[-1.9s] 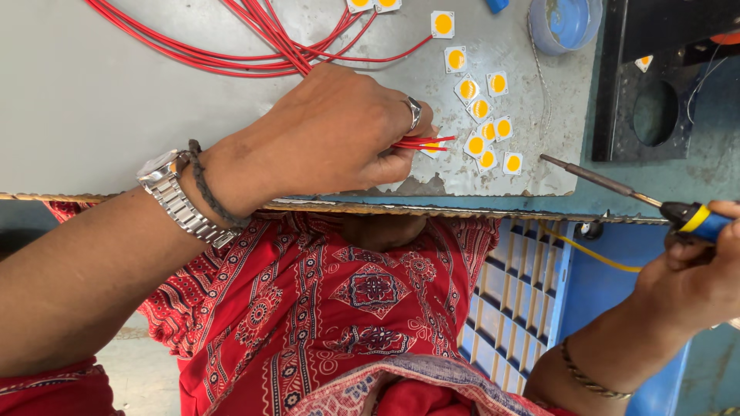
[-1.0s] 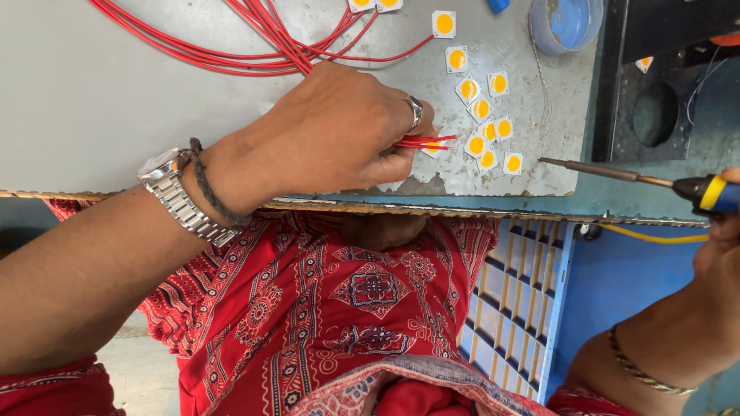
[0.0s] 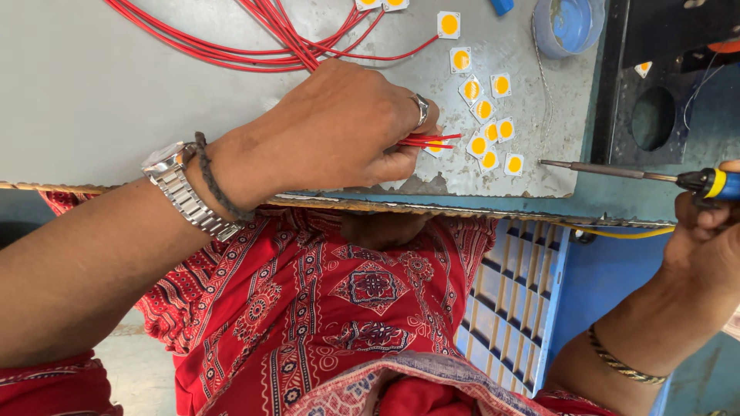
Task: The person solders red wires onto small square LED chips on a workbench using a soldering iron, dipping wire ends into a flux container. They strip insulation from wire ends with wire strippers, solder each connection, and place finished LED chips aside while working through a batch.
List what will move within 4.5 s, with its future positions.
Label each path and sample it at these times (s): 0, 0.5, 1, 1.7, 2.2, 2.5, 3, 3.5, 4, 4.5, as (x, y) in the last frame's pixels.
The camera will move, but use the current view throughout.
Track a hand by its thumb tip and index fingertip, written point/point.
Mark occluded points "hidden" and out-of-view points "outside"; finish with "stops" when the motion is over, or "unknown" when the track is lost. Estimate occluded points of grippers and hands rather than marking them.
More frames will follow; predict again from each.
blue and yellow soldering iron: (700, 181) (698, 180) (699, 183) (695, 207) (691, 218) (716, 197) (578, 242) (558, 251) (660, 231) (646, 201)
bunch of red wires: (302, 53) (302, 50) (302, 47) (301, 45) (300, 65) (317, 68) (325, 60) (351, 82) (350, 69) (325, 71)
right hand: outside/(728, 189) outside/(725, 186) outside/(729, 190) (738, 231)/(721, 212) outside/(720, 227) outside/(732, 247) (559, 273)/(587, 257) (524, 270)/(551, 259) (710, 253)/(690, 240) (699, 212)/(672, 208)

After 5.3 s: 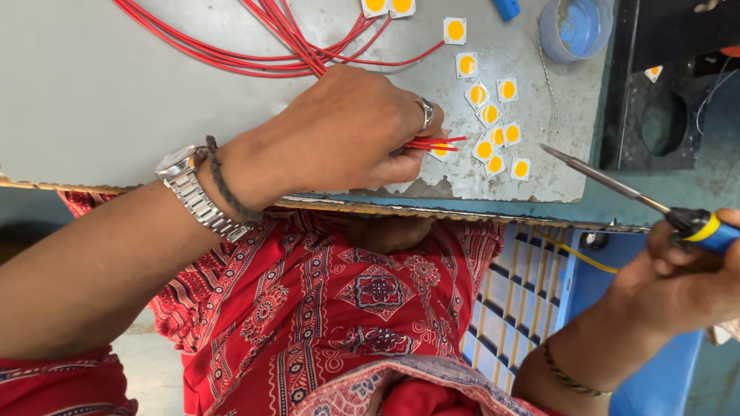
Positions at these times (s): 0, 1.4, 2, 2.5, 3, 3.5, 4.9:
blue and yellow soldering iron: (691, 223) (623, 207) (614, 194) (637, 206) (607, 194) (640, 193) (577, 15)
bunch of red wires: (311, 60) (293, 37) (294, 28) (291, 33) (296, 32) (292, 37) outside
square yellow LED chip: (466, 65) (466, 65) (466, 65) (466, 65) (466, 65) (466, 65) (452, 111)
left hand: (411, 158)/(413, 133) (412, 160)/(423, 132) (414, 155)/(426, 127) (412, 159)/(426, 133) (413, 155)/(409, 135) (408, 157)/(404, 136) (436, 71)/(441, 43)
right hand: outside/(714, 236) (703, 207)/(689, 210) (688, 201)/(684, 201) (730, 207)/(710, 215) (682, 193)/(668, 196) outside/(702, 191) (485, 101)/(549, 45)

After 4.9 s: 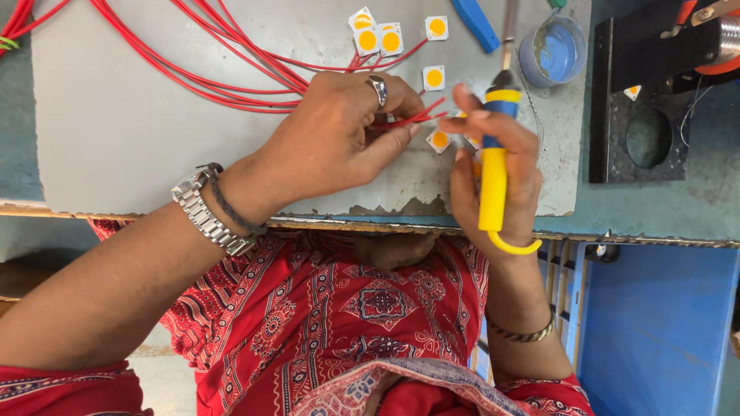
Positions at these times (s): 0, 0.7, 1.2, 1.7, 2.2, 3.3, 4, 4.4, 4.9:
blue and yellow soldering iron: (503, 95) (521, 103) (577, 192) (510, 197) (510, 172) (522, 153) (506, 23) outside outside
bunch of red wires: (287, 79) (328, 82) (311, 92) (298, 100) (307, 85) (299, 60) outside outside outside
square yellow LED chip: (434, 77) (434, 77) (434, 77) (434, 77) (434, 77) (434, 77) (419, 17) outside outside
square yellow LED chip: (439, 139) (439, 148) outside stops
square yellow LED chip: (464, 117) (464, 117) (464, 117) (464, 117) (464, 117) (464, 117) (440, 114) (437, 116) (451, 96)
left hand: (409, 134)/(411, 115) (419, 163)/(426, 137) (395, 172)/(401, 142) (381, 169)/(385, 153) (389, 157)/(386, 144) (387, 136)/(379, 125) (397, 32)/(390, 15) outside (456, 23)/(460, 9)
right hand: (449, 147)/(483, 117) (474, 154)/(508, 127) (623, 215)/(625, 194) (547, 199)/(557, 193) (541, 170)/(546, 169) (562, 148)/(566, 147) (473, 76)/(491, 44) (447, 72)/outside (478, 56)/outside

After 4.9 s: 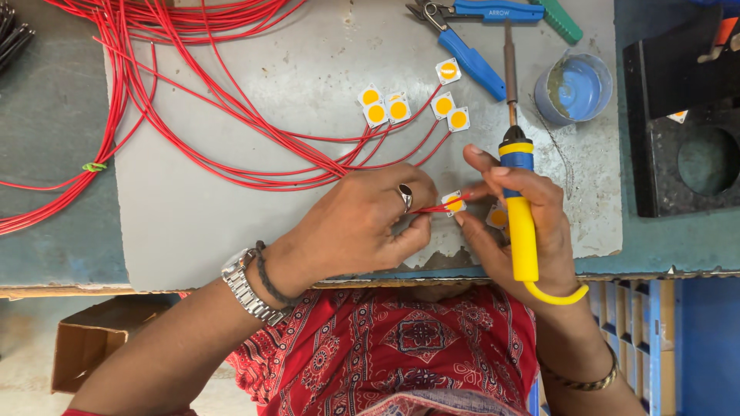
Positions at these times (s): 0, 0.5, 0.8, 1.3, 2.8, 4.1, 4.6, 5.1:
blue and yellow soldering iron: (516, 144) (527, 158) (635, 209) (573, 267) outside (738, 235) outside outside
bunch of red wires: (317, 159) (319, 163) (312, 162) (307, 170) (310, 173) stops
left hand: (423, 223)/(426, 210) (427, 231)/(437, 211) (418, 227)/(433, 206) (408, 233)/(426, 214) (410, 233)/(421, 216) (403, 232)/(409, 220) (402, 233)/(405, 224) (401, 234)/(413, 216)
right hand: (459, 219)/(496, 177) (477, 224)/(511, 182) (638, 260)/(661, 230) (627, 282)/(631, 267) outside outside outside outside

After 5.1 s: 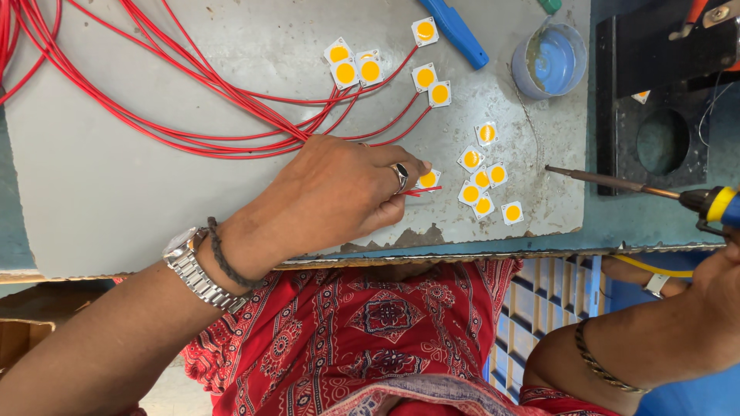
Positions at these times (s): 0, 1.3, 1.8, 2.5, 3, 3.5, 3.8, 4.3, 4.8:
blue and yellow soldering iron: (708, 203) hidden (714, 204) (712, 217) (716, 216) (706, 213) (705, 213) (700, 218) (711, 217)

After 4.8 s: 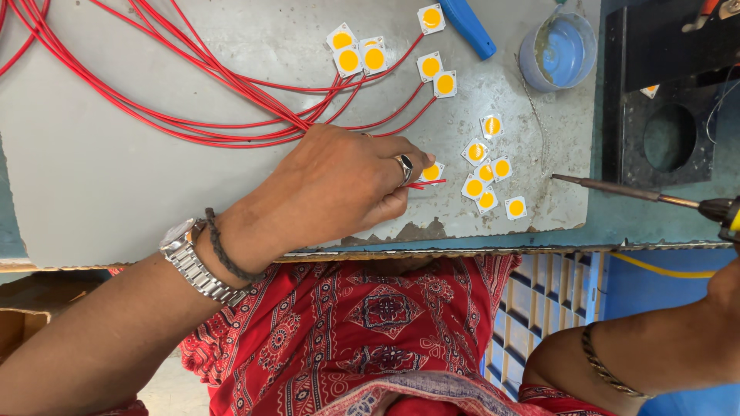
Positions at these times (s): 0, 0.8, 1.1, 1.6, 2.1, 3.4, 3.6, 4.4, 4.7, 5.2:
blue and yellow soldering iron: (721, 211) (714, 213) (713, 212) (712, 209) (713, 208) (728, 210) outside (735, 235) (625, 166) (516, 134)
bunch of red wires: (293, 118) (294, 119) (294, 120) (292, 120) (291, 122) (287, 125) (273, 120) (235, 152) (247, 133) (257, 127)
square yellow LED chip: (432, 172) (432, 172) (432, 172) (432, 172) (432, 172) (432, 172) (432, 172) (423, 157) (471, 81) (431, 99)
square yellow LED chip: (475, 151) (475, 151) (475, 151) (475, 151) (475, 151) (475, 151) (475, 151) (475, 151) (475, 151) (435, 177)
left hand: (402, 192)/(409, 177) (401, 192)/(407, 178) (401, 193)/(409, 176) (399, 194)/(412, 175) (397, 194)/(412, 175) (394, 197)/(406, 179) (393, 199)/(404, 181) (381, 202)/(388, 177) (404, 179)/(414, 154) (395, 196)/(401, 172)
right hand: outside/(720, 223) outside/(716, 227) outside/(718, 230) outside/(719, 233) outside/(716, 231) outside/(726, 232) outside outside (589, 225)/(606, 193) (438, 197)/(486, 170)

